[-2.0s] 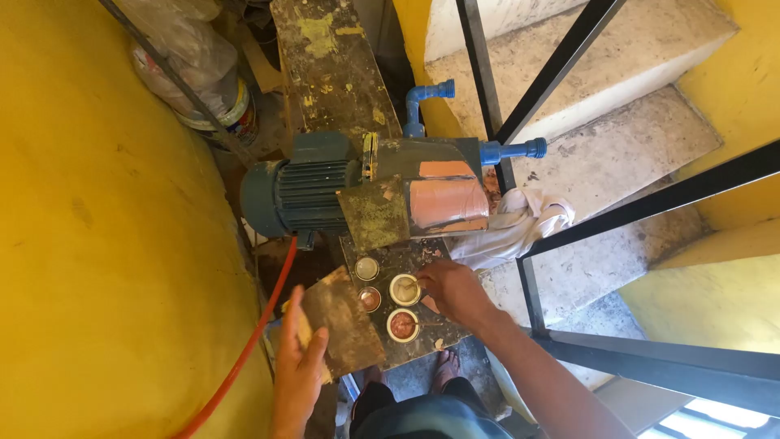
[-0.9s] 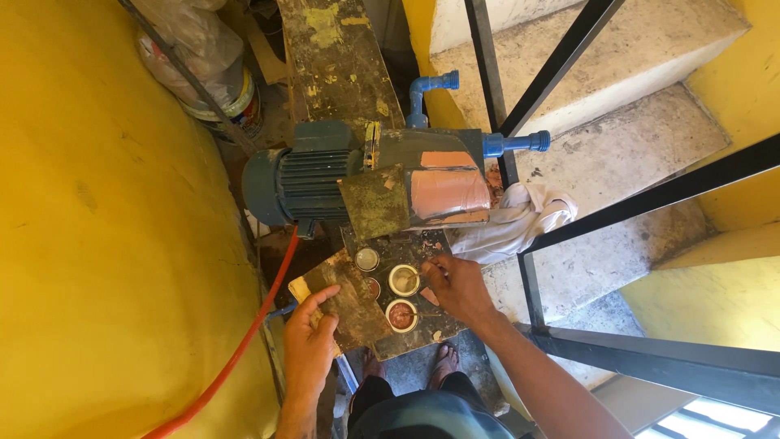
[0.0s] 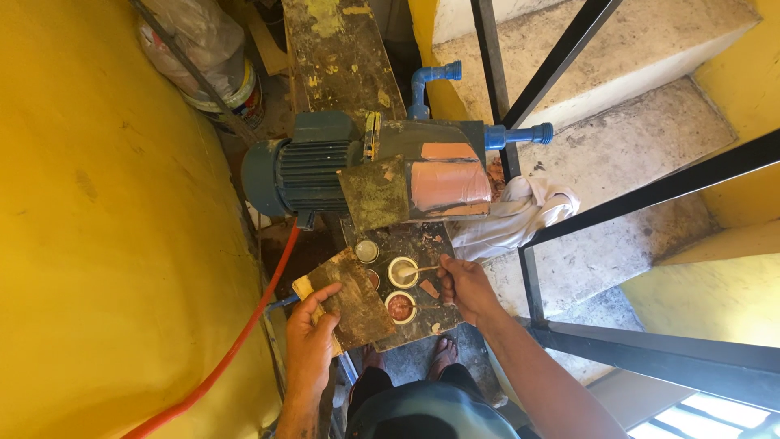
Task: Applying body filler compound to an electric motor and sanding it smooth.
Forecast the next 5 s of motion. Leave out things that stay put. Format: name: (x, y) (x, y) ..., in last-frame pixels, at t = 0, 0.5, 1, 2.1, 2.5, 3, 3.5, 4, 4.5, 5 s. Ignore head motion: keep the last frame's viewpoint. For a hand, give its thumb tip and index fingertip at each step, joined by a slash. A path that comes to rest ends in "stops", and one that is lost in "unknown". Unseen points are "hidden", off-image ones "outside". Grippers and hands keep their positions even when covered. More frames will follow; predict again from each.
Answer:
wide metal scraper with wooden grip: (347, 301) (355, 315) (358, 316) (368, 323) (370, 323) (375, 322) (387, 330) (402, 350) (409, 362) (386, 348)
thin stick with cream filler: (423, 270) (429, 279) (430, 276) (432, 280) (435, 275) (430, 288) (419, 310) (437, 328) (445, 336) (423, 333)
left hand: (337, 315)/(341, 290) (342, 328)/(347, 299) (347, 328)/(351, 301) (355, 339)/(347, 303) (356, 338)/(324, 295) (359, 337)/(319, 295) (369, 346)/(329, 303) (384, 368)/(341, 321) (393, 382)/(349, 332) (369, 368)/(331, 317)
right hand: (444, 256)/(444, 275) (450, 263)/(454, 291) (453, 265)/(461, 296) (449, 281)/(441, 289) (456, 280)/(447, 277) (448, 294)/(441, 284) (455, 317)/(438, 308) (474, 335)/(453, 320) (486, 337)/(466, 329) (472, 345)/(440, 326)

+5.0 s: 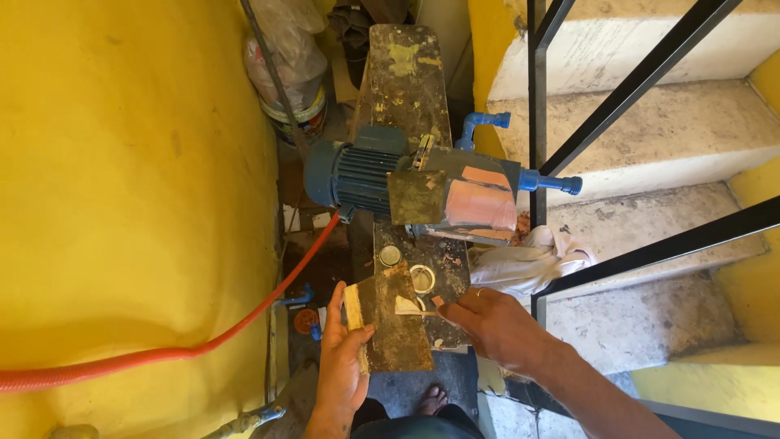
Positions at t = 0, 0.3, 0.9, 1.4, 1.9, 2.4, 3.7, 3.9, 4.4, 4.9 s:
wide metal scraper with wooden grip: (389, 321) (376, 307) (374, 292) (375, 289) (364, 290) (356, 290) stops
thin stick with cream filler: (425, 313) (412, 303) (409, 289) (411, 286) (435, 259) (434, 262) (429, 267) (429, 268) (432, 269) (438, 269)
left hand: (370, 332)/(345, 283) (357, 314)/(339, 269) (356, 300)/(335, 254) (357, 295)/(337, 253) (345, 299)/(323, 260) (340, 300)/(315, 264) stops
right hand: (467, 335)/(442, 309) (452, 316)/(430, 296) (424, 294)/(426, 298) (434, 293)/(422, 284) (460, 264)/(452, 254) (459, 272)/(449, 261) (434, 273)/(438, 254) (439, 267)/(440, 265) (439, 261)/(445, 267) (451, 260)/(453, 278)

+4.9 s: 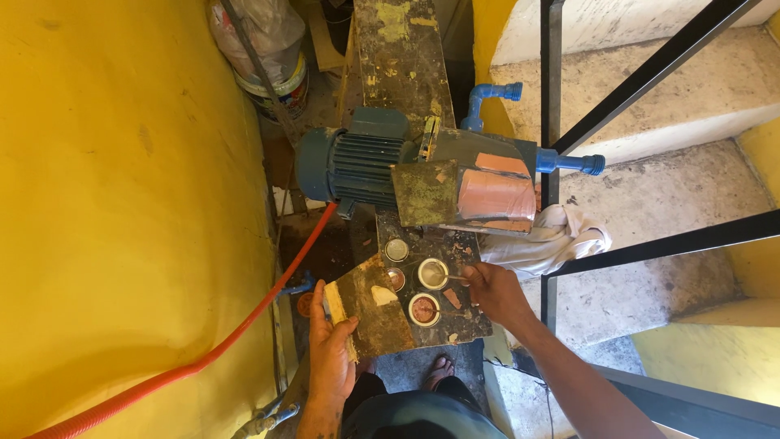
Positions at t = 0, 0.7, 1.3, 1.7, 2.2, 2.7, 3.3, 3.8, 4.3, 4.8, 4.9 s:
wide metal scraper with wooden grip: (368, 309) (375, 311) (379, 311) (380, 311) (382, 309) (384, 307) (395, 305) (401, 313) (403, 315) (398, 315) (395, 313)
thin stick with cream filler: (452, 277) (453, 280) (451, 280) (450, 279) (450, 281) (453, 276) (434, 288) stops
left hand: (352, 321)/(323, 281) (360, 322)/(330, 282) (365, 322)/(334, 280) (367, 322)/(335, 279) (369, 320)/(337, 280) (369, 316)/(340, 276) (379, 314)/(352, 270) (384, 322)/(361, 271) (385, 323)/(362, 270) (380, 323)/(366, 275) (376, 322)/(362, 274)
right hand: (466, 268)/(468, 285) (474, 285)/(469, 287) (468, 291)/(465, 282) (471, 287)/(465, 280) (471, 280)/(463, 297) (481, 272)/(476, 298) (460, 291)/(461, 295) (460, 295)/(463, 288) (464, 297)/(468, 296) stops

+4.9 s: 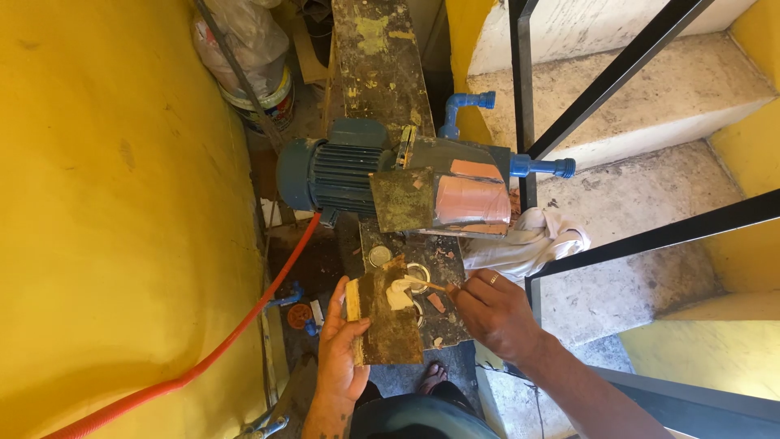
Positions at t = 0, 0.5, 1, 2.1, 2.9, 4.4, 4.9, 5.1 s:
wide metal scraper with wooden grip: (384, 313) (370, 309) (369, 295) (348, 349) (370, 347) (361, 335) stops
thin stick with red filler: (436, 315) (436, 315) (436, 315) (437, 328) (417, 314) (428, 314) stops
left hand: (365, 323)/(351, 277) (353, 317)/(322, 273) (352, 310)/(320, 268) (346, 371)/(327, 350) (354, 354)/(352, 320) (346, 344)/(341, 316) stops
right hand: (454, 299)/(456, 297) (456, 288)/(455, 283) (450, 289)/(447, 282) (442, 332)/(440, 320) (426, 301)/(431, 314) (447, 319)/(444, 321) stops

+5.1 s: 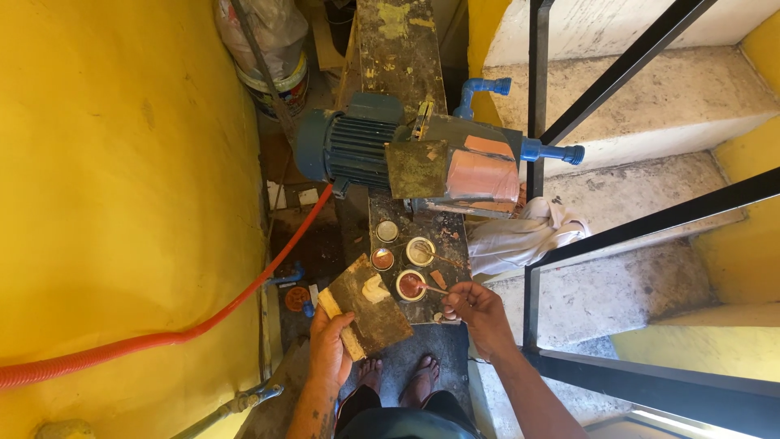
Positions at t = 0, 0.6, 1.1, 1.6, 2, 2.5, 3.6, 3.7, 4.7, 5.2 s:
wide metal scraper with wooden grip: (364, 307) (365, 304) (373, 303) (379, 301) (377, 300) (378, 300) (371, 310) (375, 309) (370, 303) (365, 300)
thin stick with red filler: (431, 288) (432, 288) (419, 301) (418, 301) (417, 300) (418, 300) (424, 286) stops
left hand: (348, 314)/(344, 289) (349, 310)/(345, 285) (354, 303)/(353, 278) (359, 302)/(360, 274) (357, 302)/(361, 275) (358, 302)/(360, 277) (353, 310)/(354, 284) (356, 308)/(360, 283) (348, 304)/(356, 281) (344, 302)/(350, 281)
right hand: (450, 297)/(449, 295) (455, 285)/(449, 302) (444, 296)/(440, 306) (440, 298)/(443, 291) (442, 301)/(441, 295) (449, 304)/(445, 303) (431, 290)/(430, 289) (428, 291)/(428, 287) (440, 291)/(439, 289) (453, 290)/(448, 295)

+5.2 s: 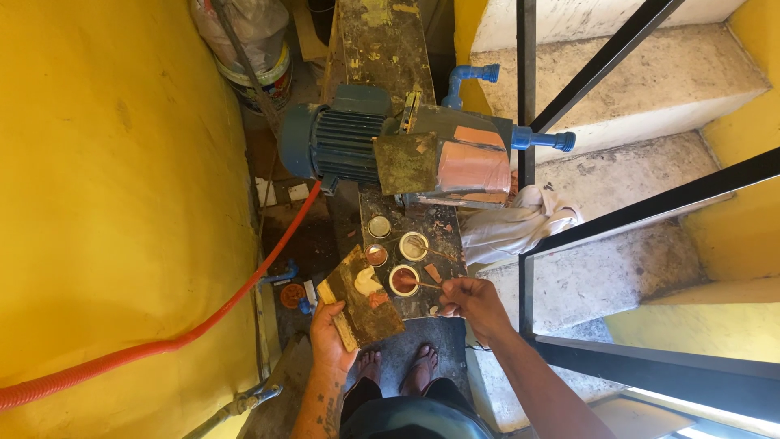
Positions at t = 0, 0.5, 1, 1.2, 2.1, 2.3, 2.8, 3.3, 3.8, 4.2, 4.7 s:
thin stick with red filler: (423, 284) (423, 285) (424, 286) (422, 284) (409, 297) (409, 297) (410, 300) (411, 315) (410, 292) (418, 275) (412, 279)
right hand: (448, 285)/(444, 290) (441, 280)/(437, 300) (440, 279)/(445, 310) (438, 284)/(439, 308) (425, 303)/(429, 298) (427, 303)/(429, 298) (430, 302)/(431, 299) (431, 315)/(435, 316) (430, 289)/(431, 281) (436, 275)/(435, 269) (416, 275)/(421, 274)

